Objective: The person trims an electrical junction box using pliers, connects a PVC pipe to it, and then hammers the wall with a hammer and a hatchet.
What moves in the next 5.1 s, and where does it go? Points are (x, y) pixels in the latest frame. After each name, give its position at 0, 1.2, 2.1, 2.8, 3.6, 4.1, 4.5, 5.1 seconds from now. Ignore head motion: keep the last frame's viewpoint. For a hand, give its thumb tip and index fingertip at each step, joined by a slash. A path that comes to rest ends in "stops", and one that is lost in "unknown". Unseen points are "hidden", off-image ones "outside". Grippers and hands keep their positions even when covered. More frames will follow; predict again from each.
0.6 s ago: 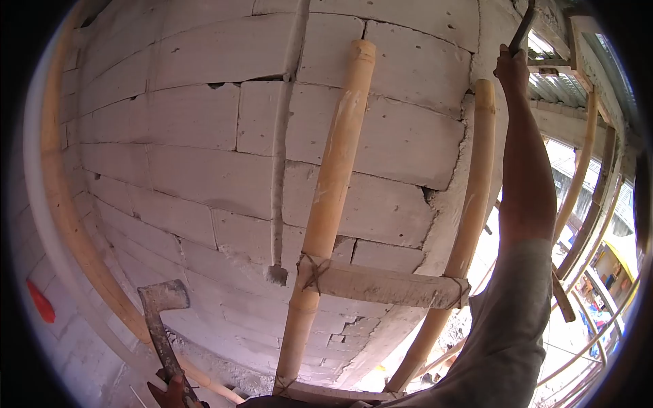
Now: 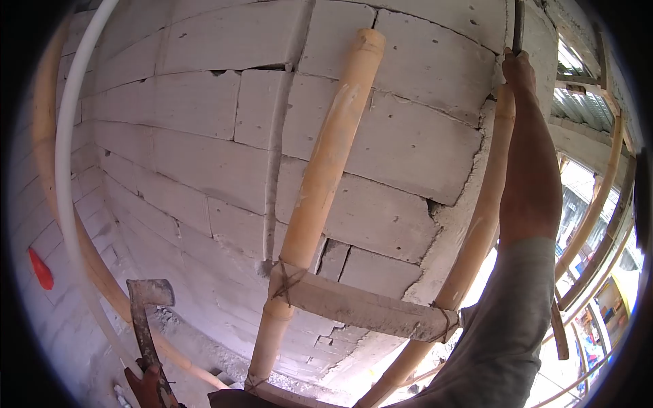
metal claw hammer: (518, 27) (526, 40) (514, 39) (535, 51) (515, 23) outside outside outside
worn metal hatchet: (141, 326) (141, 325) (143, 331) (146, 342) (149, 342) (153, 338) (161, 341) (163, 343)
long white PVC pipe: (64, 189) (27, 201) (50, 181) (32, 170) (45, 173) (37, 186) (101, 188) (113, 179)
left hand: (148, 366)/(135, 360) (154, 371)/(142, 363) (155, 377)/(140, 368) (159, 383)/(159, 380) (164, 384)/(158, 377) (166, 385)/(151, 375) (172, 383)/(159, 376) (177, 385)/(166, 380)
right hand: (506, 47)/(518, 54) (511, 47)/(516, 53) (506, 47)/(512, 51) (512, 58)/(530, 66) (494, 19)/(509, 32) outside/(397, 10) (368, 9)/(378, 18) (380, 16)/(388, 21)

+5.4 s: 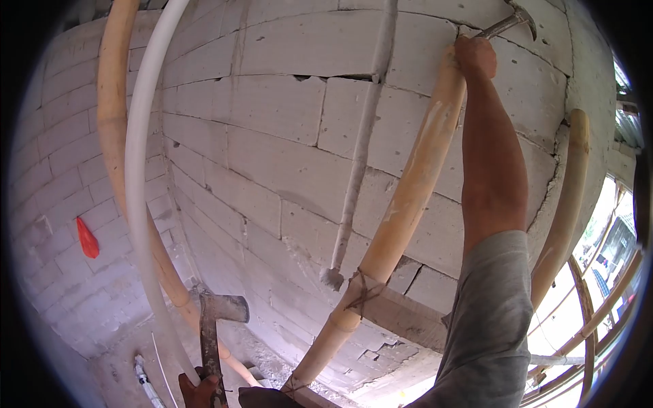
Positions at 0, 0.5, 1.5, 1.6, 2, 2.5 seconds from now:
worn metal hatchet: (209, 337) (213, 341) (207, 372) (202, 377) (227, 400) hidden
long white PVC pipe: (136, 173) (134, 173) (124, 208) (147, 228) (101, 284) (222, 127)
left hand: (214, 376)/(204, 370) (217, 381)/(208, 373) outside outside outside outside
right hand: (462, 38)/(470, 45) (463, 39)/(475, 50) (193, 386)/(203, 387) (191, 388)/(200, 386) outside/(240, 405) (252, 397)/(246, 391)

